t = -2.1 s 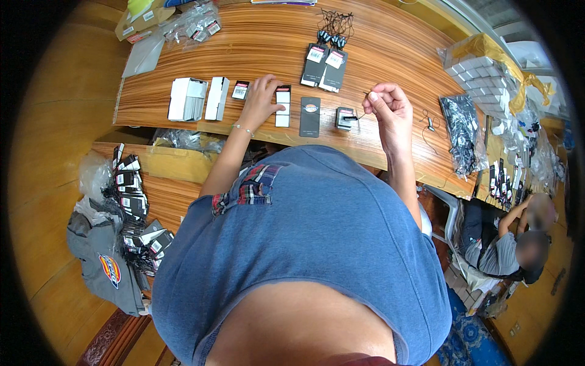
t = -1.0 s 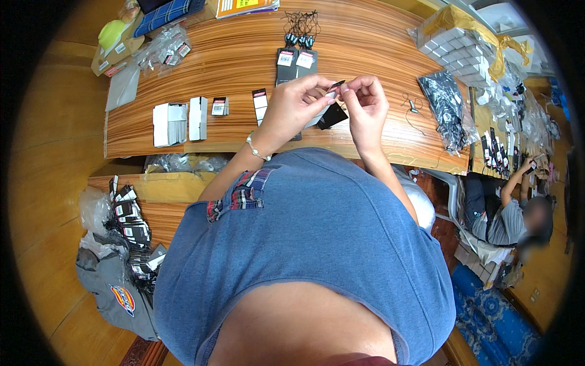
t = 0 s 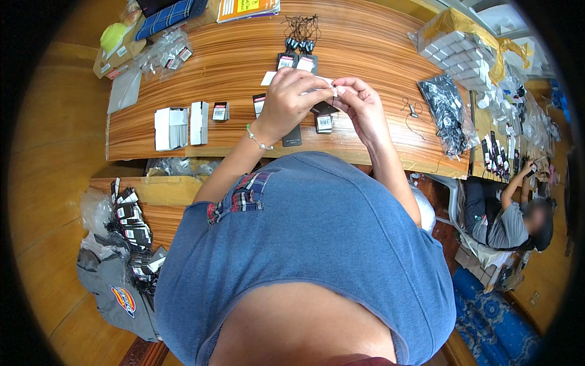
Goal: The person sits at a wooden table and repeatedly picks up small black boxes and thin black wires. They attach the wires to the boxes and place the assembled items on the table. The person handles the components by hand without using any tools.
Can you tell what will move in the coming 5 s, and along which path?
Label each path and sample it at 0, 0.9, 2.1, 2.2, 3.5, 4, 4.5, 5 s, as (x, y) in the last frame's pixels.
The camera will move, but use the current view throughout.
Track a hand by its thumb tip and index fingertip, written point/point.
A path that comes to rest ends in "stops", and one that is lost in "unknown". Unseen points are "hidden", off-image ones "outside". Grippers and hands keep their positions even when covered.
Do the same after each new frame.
black hang tag with barcode label: (324, 108) (306, 120) (320, 117) (325, 113) (326, 119) (314, 107) (298, 115) (286, 76)
black cord with plastic seal: (335, 90) (356, 82) (366, 82) (366, 82) (329, 96) (331, 67) (325, 69) (312, 24)
white strip tag with black and pink top: (297, 81) (320, 94) hidden hidden hidden hidden hidden hidden
left hand: (321, 96)/(329, 93) (326, 97)/(319, 84) (336, 99)/(329, 95) (335, 96)/(329, 92) (328, 102)/(332, 104) (315, 96)/(312, 74) (305, 103)/(307, 85) (287, 65)/(286, 55)
right hand: (342, 87)/(334, 83) (386, 58)/(382, 56) (401, 60)/(398, 58) (400, 60)/(395, 58) (334, 98)/(341, 89) (333, 71)/(325, 74) (347, 44)/(340, 49) (329, 1)/(324, 2)

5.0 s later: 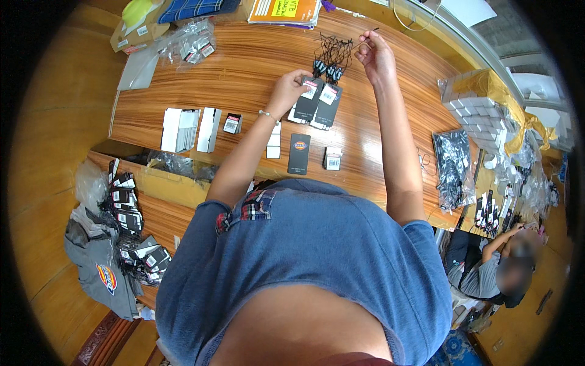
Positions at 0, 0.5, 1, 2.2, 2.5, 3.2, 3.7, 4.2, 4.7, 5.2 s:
black cord with plastic seal: (347, 55) (337, 52) (322, 61) hidden hidden hidden hidden hidden hidden hidden
black hang tag with barcode label: (298, 154) (298, 154) (298, 154) (323, 163) (327, 162) (370, 183) (345, 182) (341, 143) (340, 149) (342, 136)
black cord with plastic seal: (419, 167) (419, 167) (419, 167) (419, 167) (421, 163) (403, 195) (382, 166) (364, 182) (367, 170) (352, 163)
left hand: (310, 88)/(311, 78) (308, 102)/(301, 81) (300, 144)/(299, 120) (325, 159)/(327, 142) (331, 160)/(333, 145) (378, 187)/(382, 185) (352, 183)/(359, 177) (344, 145)/(343, 132) (348, 150)/(349, 140) (346, 147)/(348, 141)
right hand: (372, 34)/(366, 34) (353, 33)/(347, 33) (347, 87)/(351, 80) (332, 158)/(341, 141) (418, 163)/(419, 160) (399, 175)/(395, 169) (397, 150)/(396, 141) (359, 149)/(360, 150) (358, 149)/(360, 151) (357, 140)/(351, 143)

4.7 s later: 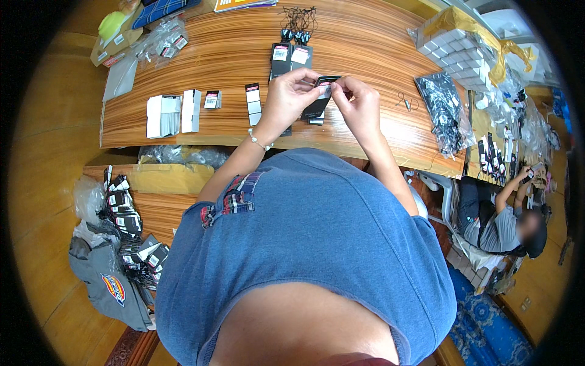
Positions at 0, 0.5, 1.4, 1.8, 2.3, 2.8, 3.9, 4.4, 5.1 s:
black hang tag with barcode label: (319, 98) (317, 84) (325, 108) (316, 102) (298, 107) (313, 119) (309, 111) (288, 126) (316, 104)
black cord with plastic seal: (342, 93) (325, 90) (329, 88) (333, 86) (295, 94) (299, 96) (304, 93) (298, 100) (310, 70)
white strip tag with black and pink top: (253, 103) (253, 103) (253, 103) (253, 103) (255, 100) (256, 97) (294, 88) (265, 74) (310, 95)
left hand: (324, 90)/(322, 81) (320, 88)/(322, 81) (297, 94)/(295, 68) (254, 102)/(248, 83) (256, 85)/(252, 76) (259, 83)/(252, 74) (303, 89)/(304, 80) (297, 93)/(302, 88) (303, 91)/(298, 81)
right hand: (334, 86)/(336, 89) (330, 79)/(326, 84) (360, 59)/(352, 59) (343, 75)/(340, 66) (302, 83)/(301, 76) (302, 91)/(301, 82) (311, 79)/(313, 73) (315, 72)/(309, 75) (356, 39)/(352, 42)

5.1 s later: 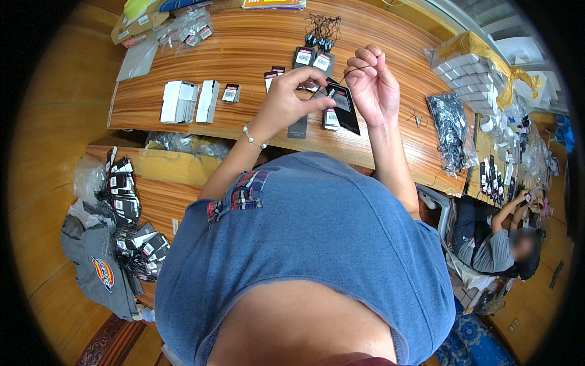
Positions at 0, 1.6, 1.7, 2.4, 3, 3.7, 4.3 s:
black hang tag with barcode label: (343, 108) (325, 117) (324, 118) (320, 91) (321, 74) stops
black cord with plastic seal: (347, 75) (327, 106) (326, 109) (348, 55) (347, 32) (328, 32) (327, 40)
left hand: (328, 95)/(325, 85) (323, 102)/(326, 98) (322, 104)/(325, 100) (326, 84)/(325, 72) (325, 67)/(325, 59) (320, 70)/(319, 61) (275, 96)/(272, 73)
right hand: (385, 54)/(381, 55) (331, 106)/(334, 99) (329, 108)/(331, 100) (350, 55)/(343, 55) (363, 13)/(351, 15) (332, 8)/(324, 12) (340, 58)/(339, 53)

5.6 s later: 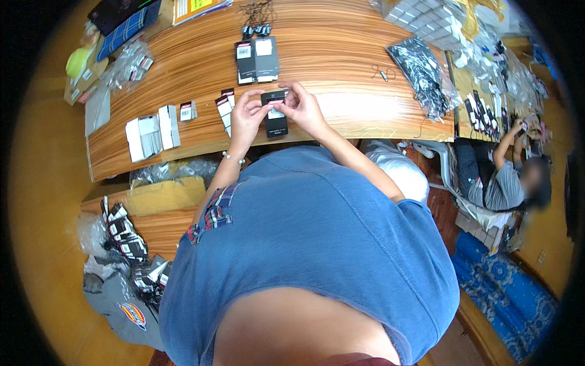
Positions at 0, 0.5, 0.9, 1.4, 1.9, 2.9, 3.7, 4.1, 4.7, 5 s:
black hang tag with barcode label: (275, 113) (280, 106) (326, 115) (302, 125) (253, 90) (256, 94) (259, 88) (258, 84) (258, 85) (255, 95)
black cord with plastic seal: (382, 74) (381, 73) (334, 86) (308, 75) (249, 94) (241, 100) (247, 117) (244, 125) (241, 94) (244, 90)
left hand: (271, 106)/(263, 91) (274, 100)/(270, 92) (324, 107)/(325, 98) (298, 117)/(299, 110) (243, 88)/(238, 79) (251, 90)/(247, 82) (255, 91)/(250, 88) (254, 92)/(249, 89) (252, 89)/(250, 85) (249, 85)/(247, 78)
right hand: (279, 105)/(282, 88) (381, 73)/(386, 72) (345, 72)/(342, 66) (337, 33)/(337, 29) (267, 76)/(266, 65) (264, 82)/(264, 71) (265, 84)/(268, 78) (264, 85)/(267, 73) (262, 85)/(264, 78) (263, 82)/(268, 69)

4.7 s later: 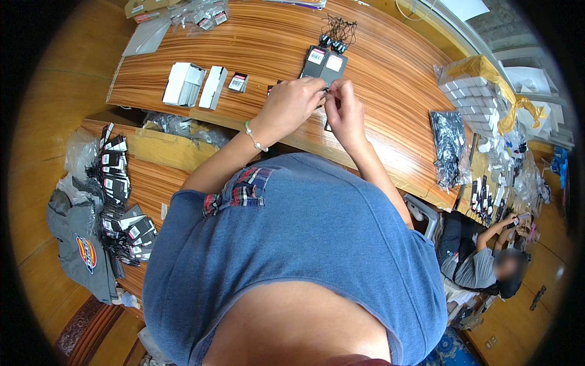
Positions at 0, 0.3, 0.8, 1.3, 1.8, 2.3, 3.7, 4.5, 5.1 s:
black hang tag with barcode label: (323, 93) (316, 100) (318, 99) (330, 88) (302, 68) (320, 98) (324, 107) (318, 104) (301, 112)
black cord with plastic seal: (327, 95) (331, 94) (335, 93) (332, 99) (322, 104) (344, 95) (330, 95) (329, 96) (324, 98)
white strip tag with black and pink top: (279, 101) (279, 101) (279, 101) (279, 101) (279, 101) (279, 101) (320, 84) (319, 90) (278, 81)
left hand: (322, 94)/(320, 90) (320, 89)/(320, 83) (327, 87)/(326, 77) (329, 95)/(330, 86) (320, 95)/(330, 92) (320, 108)/(326, 101) (319, 90)/(320, 82) (325, 98)/(325, 90) (318, 100)/(321, 96)
right hand: (328, 95)/(334, 90) (331, 93)/(341, 85) (335, 91)/(344, 85) (338, 88)/(343, 81) (339, 88)/(336, 86) (377, 70)/(374, 70) (329, 88)/(338, 78) (333, 89)/(343, 78) (334, 89)/(329, 88)

